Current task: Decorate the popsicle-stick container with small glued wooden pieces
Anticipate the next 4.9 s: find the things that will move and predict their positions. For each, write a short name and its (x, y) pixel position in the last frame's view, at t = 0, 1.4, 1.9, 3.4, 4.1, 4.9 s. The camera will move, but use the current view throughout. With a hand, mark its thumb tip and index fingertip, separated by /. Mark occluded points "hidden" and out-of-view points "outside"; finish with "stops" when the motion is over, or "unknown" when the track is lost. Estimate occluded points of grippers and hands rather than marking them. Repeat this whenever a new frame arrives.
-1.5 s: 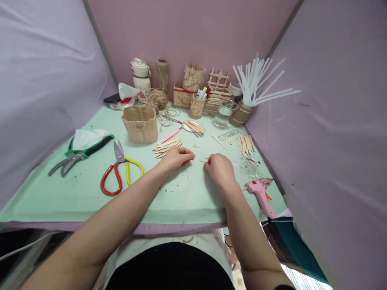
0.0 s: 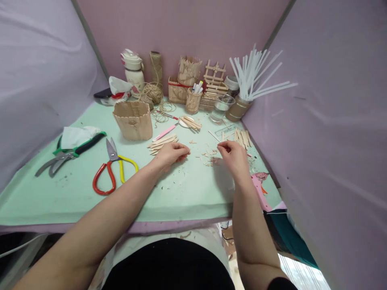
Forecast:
pink hot glue gun: (258, 184) (258, 184) (258, 184) (258, 184) (257, 183) (254, 173)
small wooden piece: hidden hidden (188, 152) (187, 150) (181, 145) hidden
left hand: (192, 151)/(189, 152) (193, 151)/(189, 152) (192, 150)/(189, 151) (191, 146)/(187, 148) (185, 145)/(181, 144) (223, 188)/(223, 189)
right hand: (220, 146)/(217, 147) (208, 153)/(205, 155) (192, 150)/(191, 152) (193, 153)/(193, 155) (251, 189)/(262, 187) (249, 176)/(251, 178)

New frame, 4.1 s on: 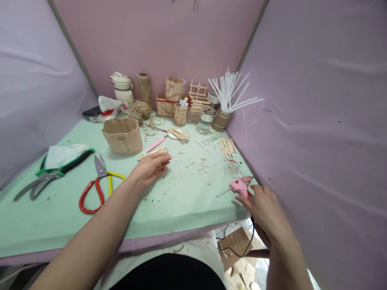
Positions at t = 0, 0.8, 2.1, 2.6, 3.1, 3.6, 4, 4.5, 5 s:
pink hot glue gun: (241, 188) (238, 178) (256, 162) (249, 172) (217, 172) (190, 184) (187, 190) stops
small wooden piece: (170, 157) hidden hidden hidden (164, 160) (157, 172) stops
left hand: (173, 157)/(170, 157) (210, 195)/(211, 196) (180, 158)/(178, 159) (182, 165)/(181, 167) (165, 160)/(164, 160) (156, 170)/(156, 171) (158, 173)/(160, 172) (159, 175)/(160, 174) (159, 175)/(159, 175)
right hand: (238, 194)/(247, 191) (234, 181)/(237, 183) (251, 160)/(250, 162) (246, 172)/(244, 177) (219, 177)/(210, 178) (194, 189)/(183, 188) (186, 190)/(178, 197) (187, 190)/(179, 201) (188, 190)/(180, 200)

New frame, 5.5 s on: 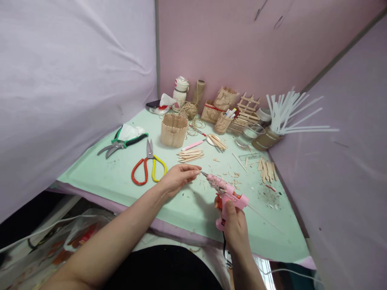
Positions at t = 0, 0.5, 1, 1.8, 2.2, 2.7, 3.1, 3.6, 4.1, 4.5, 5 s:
pink hot glue gun: (228, 197) (228, 197) (228, 198) (257, 207) (273, 212) (273, 217) stops
small wooden piece: hidden hidden hidden hidden hidden (221, 175) (220, 175) (201, 171) stops
right hand: (227, 197)/(214, 207) (227, 197)/(214, 205) (227, 197)/(214, 206) (254, 209)/(252, 213) (273, 210)/(280, 210) (226, 176)/(224, 178) (223, 175)/(221, 178) (202, 169)/(201, 173) stops

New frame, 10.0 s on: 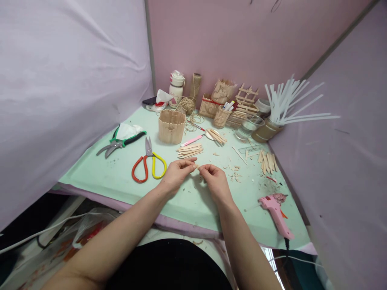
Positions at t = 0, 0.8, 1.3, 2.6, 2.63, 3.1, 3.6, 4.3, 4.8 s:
small wooden piece: (197, 166) (199, 164) (199, 163) (197, 165) (196, 165) (196, 164) (196, 164) (202, 166) (204, 163)
small wooden piece: (198, 168) (202, 165) (201, 164) (199, 167) (199, 167) (198, 167) (198, 166) (203, 167) (206, 163)
left hand: (198, 166)/(198, 167) (199, 164)/(199, 165) (197, 163)/(199, 161) (195, 163)/(195, 165) (195, 163)/(195, 165) (195, 163)/(195, 165) (196, 162)/(196, 165) (197, 160)/(197, 156) (197, 162)/(203, 161)
right hand: (199, 167)/(199, 172) (203, 169)/(203, 166) (204, 167)/(204, 169) (202, 169)/(201, 172) (202, 168)/(201, 172) (201, 168)/(201, 172) (202, 168)/(200, 171) (204, 166)/(202, 169) (204, 166)/(207, 160)

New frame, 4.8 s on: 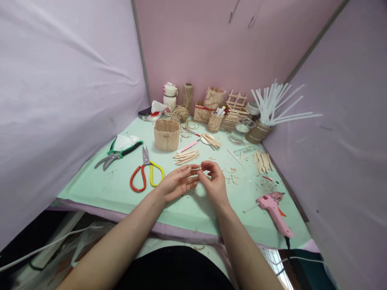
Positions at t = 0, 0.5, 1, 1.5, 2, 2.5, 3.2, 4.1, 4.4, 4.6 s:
left hand: (192, 168)/(198, 166) (193, 170)/(199, 169) (194, 169)/(194, 167) (195, 170)/(190, 161) (195, 171)/(191, 163) (190, 168)/(192, 165) (195, 173)/(192, 164) stops
right hand: (200, 171)/(202, 165) (202, 172)/(201, 168) (201, 173)/(202, 170) (197, 175)/(197, 173) (195, 176)/(194, 171) (199, 172)/(196, 171) (201, 171)/(200, 174) (199, 171)/(198, 174) (200, 170)/(197, 172) (200, 170)/(197, 170)

